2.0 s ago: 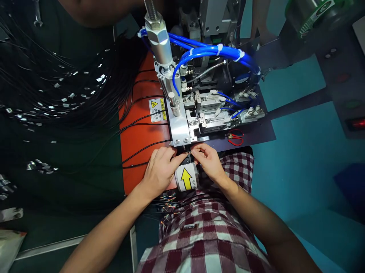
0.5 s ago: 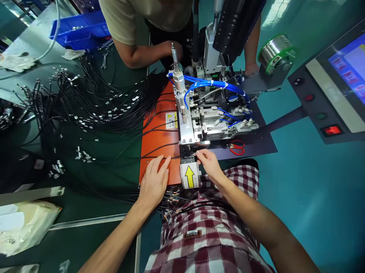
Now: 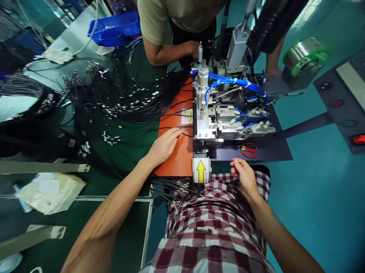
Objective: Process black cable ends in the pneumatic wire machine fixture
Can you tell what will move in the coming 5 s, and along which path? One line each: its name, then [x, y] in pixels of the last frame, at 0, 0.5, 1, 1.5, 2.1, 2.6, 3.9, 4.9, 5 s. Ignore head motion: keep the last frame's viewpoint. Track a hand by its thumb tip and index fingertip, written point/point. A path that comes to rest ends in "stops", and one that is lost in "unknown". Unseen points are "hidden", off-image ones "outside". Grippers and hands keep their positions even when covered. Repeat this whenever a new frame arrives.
black cable with stripped wire ends: hidden [139, 173] [177, 168] [164, 172] [163, 168] [162, 169] [160, 171] [162, 173] [163, 173]
left hand: [174, 142]/[181, 136] [136, 171]/[141, 173] [174, 170]/[178, 165] [200, 170]/[199, 172] [201, 168]/[197, 171] [202, 159]/[202, 161] [200, 160]/[198, 163] [201, 164]/[200, 165] [201, 164]/[200, 165]
right hand: [235, 160]/[233, 161] [227, 164]/[225, 164] [204, 172]/[202, 168] [208, 166]/[208, 166] [202, 165]/[201, 171] [201, 165]/[203, 171] [202, 162]/[203, 164] [205, 166]/[205, 168] [205, 167]/[205, 168]

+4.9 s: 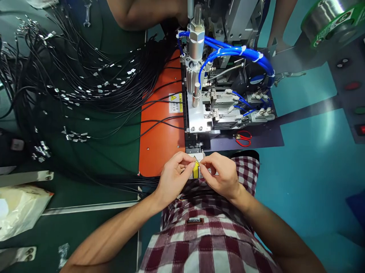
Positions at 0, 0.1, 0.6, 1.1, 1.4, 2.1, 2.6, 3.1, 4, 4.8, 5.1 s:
black cable with stripped wire ends: [150, 177] [150, 177] [151, 178] [149, 177] [149, 177] [150, 176] [150, 176] [150, 176] [150, 172] [152, 171] [154, 169]
left hand: [197, 163]/[196, 163] [196, 163]/[195, 163] [195, 165]/[197, 167] [194, 161]/[193, 163] [194, 161]/[192, 162] [195, 160]/[192, 163] [195, 161]/[192, 164] [193, 162]/[191, 164] [193, 161]/[193, 163] [198, 162]/[195, 162] [199, 154]/[194, 159]
right hand: [202, 164]/[202, 166] [202, 165]/[201, 166] [199, 164]/[200, 167] [200, 160]/[199, 159] [195, 161]/[198, 163] [197, 161]/[197, 164] [195, 162]/[196, 164] [194, 163]/[196, 165] [198, 162]/[198, 164] [200, 159]/[202, 164] [204, 159]/[205, 164]

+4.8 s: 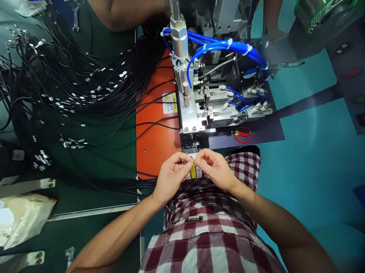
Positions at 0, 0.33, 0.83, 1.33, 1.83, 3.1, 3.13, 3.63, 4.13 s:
black cable with stripped wire ends: [147, 174] [148, 172] [150, 169] [150, 169] [148, 157] stops
left hand: [193, 162]/[191, 162] [194, 154]/[190, 159] [197, 154]/[194, 157] [194, 155]/[194, 158] [187, 147]/[192, 144] stops
right hand: [195, 159]/[199, 164] [199, 159]/[202, 164] [200, 156]/[202, 161] [199, 154]/[202, 158] [202, 141]/[205, 146] stops

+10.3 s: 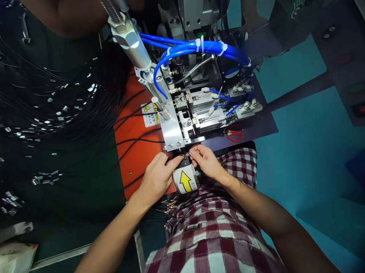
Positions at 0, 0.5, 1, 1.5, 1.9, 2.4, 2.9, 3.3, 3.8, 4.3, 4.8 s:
black cable with stripped wire ends: [133, 181] [134, 180] [133, 180] [136, 181] [137, 180] [133, 183] [132, 175] [129, 155] stops
black cable with stripped wire ends: hidden hidden hidden hidden hidden hidden hidden hidden [116, 216] [139, 199] [133, 212]
left hand: [172, 164]/[183, 157] [173, 163]/[183, 156] [174, 163]/[183, 157] [179, 165]/[186, 157] [178, 163]/[187, 156] [162, 177]/[165, 163] [160, 176]/[163, 159] [133, 186]/[142, 182] [114, 212]/[115, 214] [133, 203]/[136, 201] [184, 196]/[189, 198]
right hand: [188, 149]/[191, 156] [188, 149]/[191, 155] [189, 150]/[191, 156] [188, 150]/[192, 155] [190, 149]/[192, 155] [188, 150]/[192, 155] [216, 151]/[212, 154] [225, 157]/[221, 159] [215, 167]/[214, 171] [177, 195]/[175, 188] [189, 191]/[187, 178]

